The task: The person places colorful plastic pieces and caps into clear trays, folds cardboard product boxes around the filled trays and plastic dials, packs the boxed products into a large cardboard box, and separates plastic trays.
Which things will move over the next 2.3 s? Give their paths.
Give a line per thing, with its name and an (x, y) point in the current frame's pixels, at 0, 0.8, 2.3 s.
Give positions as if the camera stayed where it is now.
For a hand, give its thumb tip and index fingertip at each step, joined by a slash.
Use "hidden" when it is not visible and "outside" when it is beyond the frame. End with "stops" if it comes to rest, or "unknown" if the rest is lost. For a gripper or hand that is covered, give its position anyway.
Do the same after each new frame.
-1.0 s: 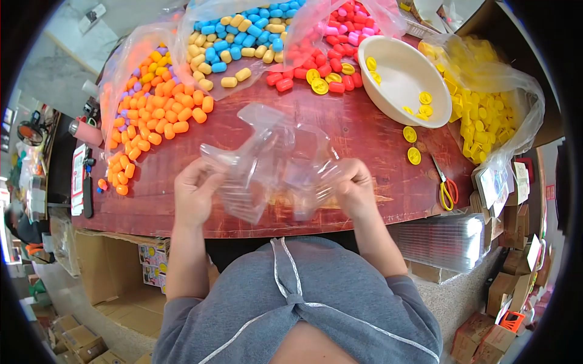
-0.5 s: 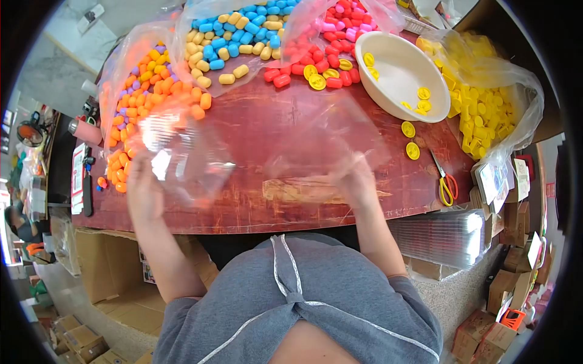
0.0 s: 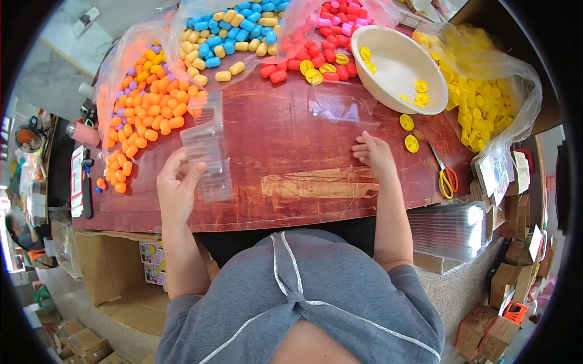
clear plastic tray: (208, 148) (292, 161) (373, 176)
clear plastic tray: (208, 148) (289, 156) (254, 90)
left hand: (205, 166)/(198, 151) (285, 173)/(284, 152) (236, 127)/(238, 111)
right hand: (364, 134)/(358, 141) (293, 186)/(301, 181) (393, 194)/(392, 196)

